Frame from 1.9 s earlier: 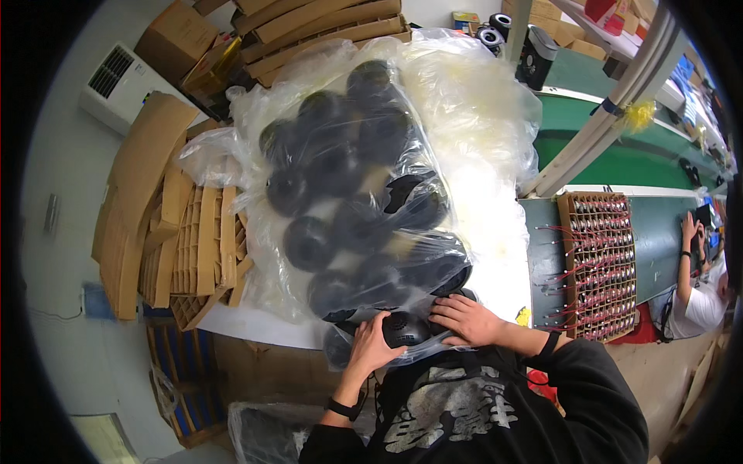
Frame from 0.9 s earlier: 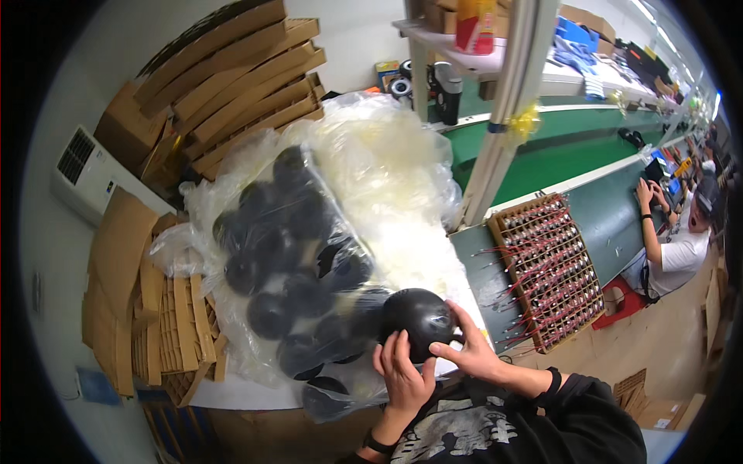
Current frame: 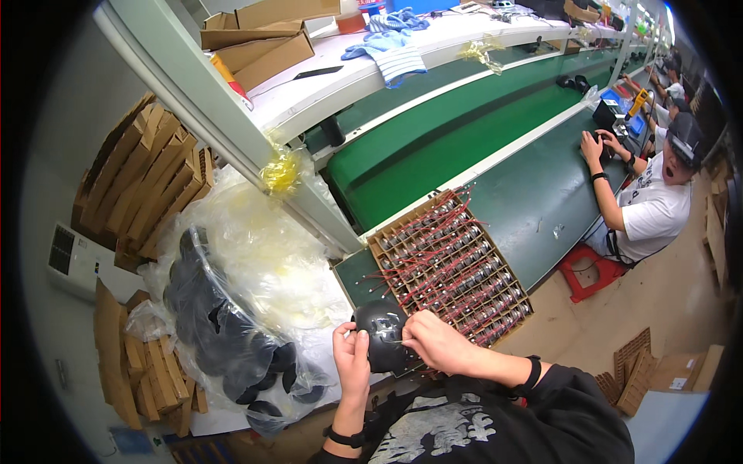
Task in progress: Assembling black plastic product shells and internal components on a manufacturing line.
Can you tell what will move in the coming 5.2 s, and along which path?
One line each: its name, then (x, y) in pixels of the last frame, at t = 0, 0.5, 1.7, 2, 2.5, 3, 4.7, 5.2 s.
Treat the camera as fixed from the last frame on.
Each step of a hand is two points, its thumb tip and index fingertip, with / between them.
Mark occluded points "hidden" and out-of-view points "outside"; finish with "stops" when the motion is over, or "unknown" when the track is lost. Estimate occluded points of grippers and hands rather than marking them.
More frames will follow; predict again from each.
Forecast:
black plastic shell half with grille: (374, 339) (366, 332) (332, 381) (375, 369) (400, 382) (345, 361) (450, 293) (396, 360)
plain black plastic shell half: (391, 331) (345, 334) (265, 391) (377, 315) (405, 257) (379, 311) (496, 160) (452, 137)
left hand: (362, 332)/(353, 323) (358, 318)/(344, 310) (305, 354)/(326, 335) (319, 339)/(350, 348) (357, 340)/(369, 363) (315, 344)/(327, 352) (438, 311)/(449, 272) (412, 369)/(378, 351)
right hand: (407, 344)/(409, 337) (387, 338)/(401, 332) (370, 386)/(319, 348) (441, 282)/(422, 274) (435, 269)/(453, 235) (407, 334)/(390, 289) (483, 165)/(477, 175) (460, 169)/(466, 157)

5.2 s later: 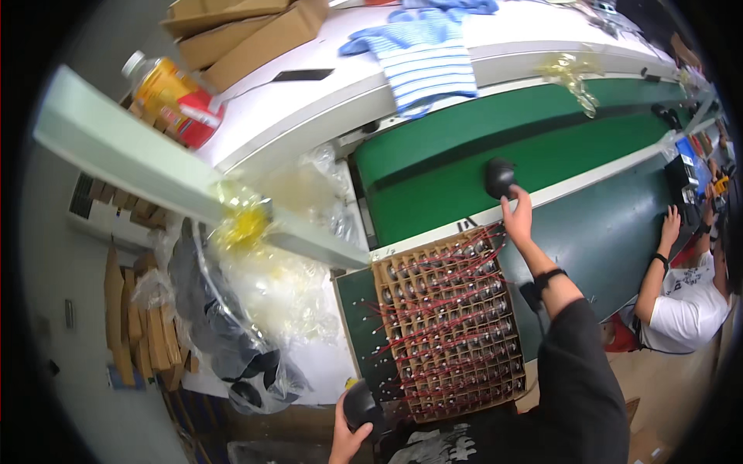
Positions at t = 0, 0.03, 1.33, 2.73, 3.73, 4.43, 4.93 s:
black plastic shell half with grille: (362, 408) (360, 410) (290, 448) (345, 453) (387, 437) (496, 362) (591, 226)
plain black plastic shell half: (499, 177) (560, 191) stops
small speaker driver with red wires: hidden hidden (440, 378) (341, 453) (379, 440) (487, 343) (595, 219)
left hand: (373, 424)/(349, 392) (370, 423)/(348, 392) (327, 446)/(345, 392) (345, 406)/(379, 387) (374, 392)/(413, 385) (375, 376)/(393, 367) (268, 400)/(267, 396)
right hand: (503, 200)/(514, 187) (494, 212)/(501, 201) (459, 372)/(432, 344) (388, 443)/(356, 426) (408, 429)/(392, 409) (520, 331)/(518, 328) (606, 247)/(601, 245)

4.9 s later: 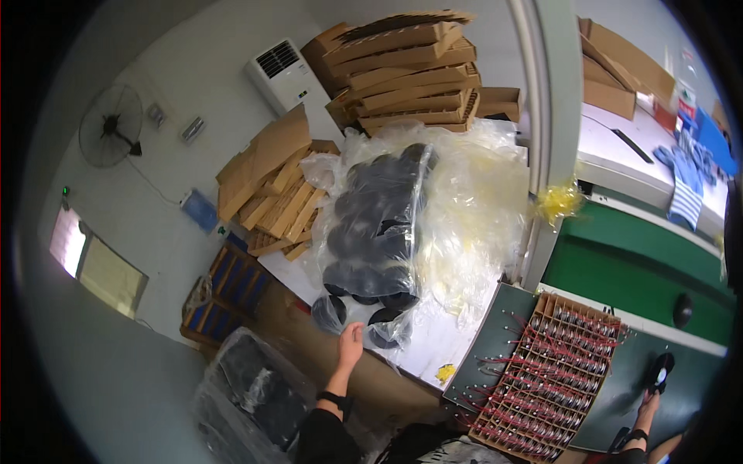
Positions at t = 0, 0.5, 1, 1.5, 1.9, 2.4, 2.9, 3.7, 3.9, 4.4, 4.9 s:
black plastic shell half with grille: (382, 322) (382, 322) (383, 325) (378, 315) (477, 344) (506, 360) (516, 365) (518, 339) (525, 353) (522, 351) (519, 347)
plain black plastic shell half: (390, 319) (390, 319) (393, 326) (387, 328) (486, 367) (513, 383) (520, 388) (522, 364) (530, 378) (527, 374) (525, 372)
strip of clear tape: hidden hidden hidden hidden (487, 356) (513, 366) (523, 368) (524, 342) (530, 359) stops
left hand: (356, 329)/(356, 326) (388, 331)/(385, 330) (400, 339)/(385, 318) (364, 331)/(360, 318) (448, 344)/(463, 330) (483, 347)/(494, 337) (497, 348)/(506, 340) (496, 323)/(509, 315) (500, 329)/(512, 318) (502, 334)/(510, 320) (503, 335)/(505, 316)
right hand: (653, 402)/(650, 400) (636, 410)/(631, 407) (604, 400)/(603, 397) (545, 385)/(551, 372) (476, 392)/(506, 354) (513, 395)/(530, 382) (525, 392)/(532, 390) (512, 406)/(522, 405) (537, 390)/(550, 378) (524, 392)/(533, 390) (521, 381)/(535, 390)

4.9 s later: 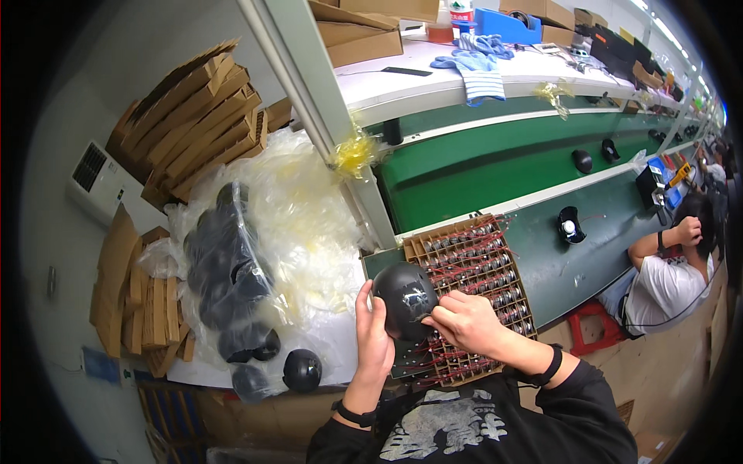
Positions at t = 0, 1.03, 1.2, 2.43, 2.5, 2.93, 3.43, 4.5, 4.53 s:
black plastic shell half with grille: (397, 297) (333, 304) (330, 308) (428, 411) (433, 411) (442, 412) stops
plain black plastic shell half: (417, 312) (359, 313) (356, 316) (460, 400) (465, 401) (481, 401) (481, 395) (484, 404) (484, 404)
strip of clear tape: (419, 304) (370, 188) hidden hidden hidden hidden hidden hidden hidden
left hand: (378, 297)/(372, 281) (313, 317)/(306, 301) (312, 321)/(303, 304) (427, 370)/(441, 357) (431, 372)/(445, 359) (447, 375)/(455, 368) (447, 367)/(458, 361) (451, 361)/(467, 361) (451, 363)/(468, 362)
right hand: (428, 321)/(447, 318) (369, 203)/(381, 216) (370, 308)/(371, 296) (471, 414)/(429, 381) (475, 416)/(436, 381) (484, 420)/(461, 378) (488, 418)/(460, 376) (471, 392)/(474, 383) (472, 394)/(475, 385)

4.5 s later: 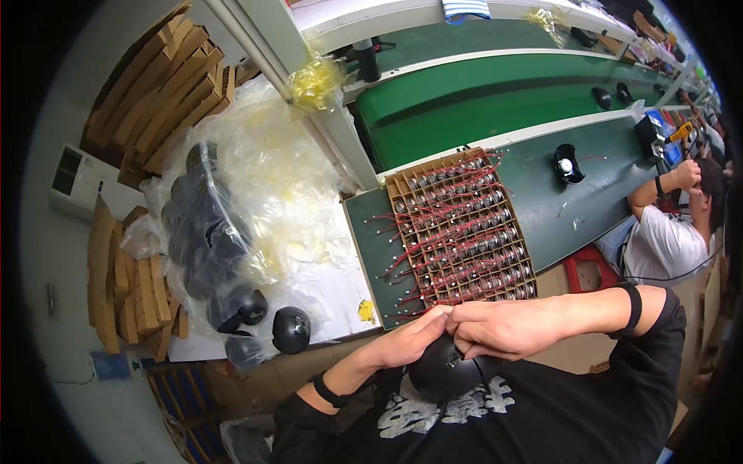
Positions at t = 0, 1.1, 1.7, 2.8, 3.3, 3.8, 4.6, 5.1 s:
black plastic shell half with grille: (437, 371) (440, 365) (437, 339) (425, 366) (423, 359) (434, 367) (417, 342) (394, 360)
plain black plastic shell half: (483, 364) (483, 364) (467, 330) (480, 346) (481, 335) (492, 358) (440, 359) (368, 407)
strip of clear tape: hidden hidden hidden (442, 345) (445, 341) (451, 341) (427, 314) (412, 340)
left hand: (444, 315)/(463, 312) (446, 311)/(466, 311) (434, 327)/(440, 282) (425, 402)/(422, 314) (425, 393)/(423, 315) (435, 398)/(438, 319) (430, 371)/(423, 294) (403, 387)/(405, 307)
right hand: (469, 355)/(472, 344) (473, 353)/(478, 337) (472, 355)/(436, 293) (477, 385)/(440, 311) (477, 380)/(448, 317) (468, 347)/(475, 328) (442, 308)/(439, 313) (431, 348)/(432, 347)

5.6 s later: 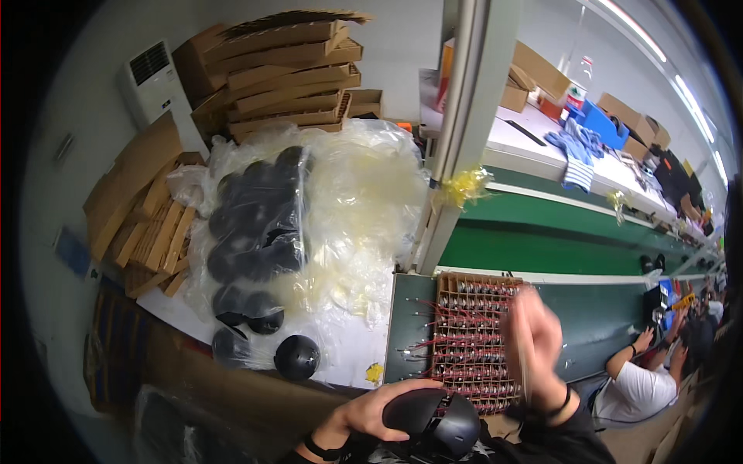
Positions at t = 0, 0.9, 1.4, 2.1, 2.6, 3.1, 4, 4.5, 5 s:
black plastic shell half with grille: (413, 413) (409, 373) (483, 376) (395, 329) (413, 361) (434, 341) (388, 361) (437, 395) (443, 399)
plain black plastic shell half: (457, 426) (464, 404) (531, 382) (569, 306) (545, 255) (559, 251) stops
left hand: (410, 437)/(443, 384) (405, 382)/(404, 332) (470, 410)/(464, 335) (397, 335)/(372, 301) (411, 368)/(381, 335) (428, 342)/(410, 315) (393, 387)/(332, 340) (410, 373)/(435, 370) (433, 392)/(452, 386)
right hand: (514, 333)/(516, 346) (468, 435)/(447, 376) (499, 410)/(531, 360) (572, 305)/(560, 300) (554, 254)/(545, 253) (512, 334)/(508, 308) (491, 179)/(509, 172) (454, 391)/(455, 365) (498, 356)/(499, 346)

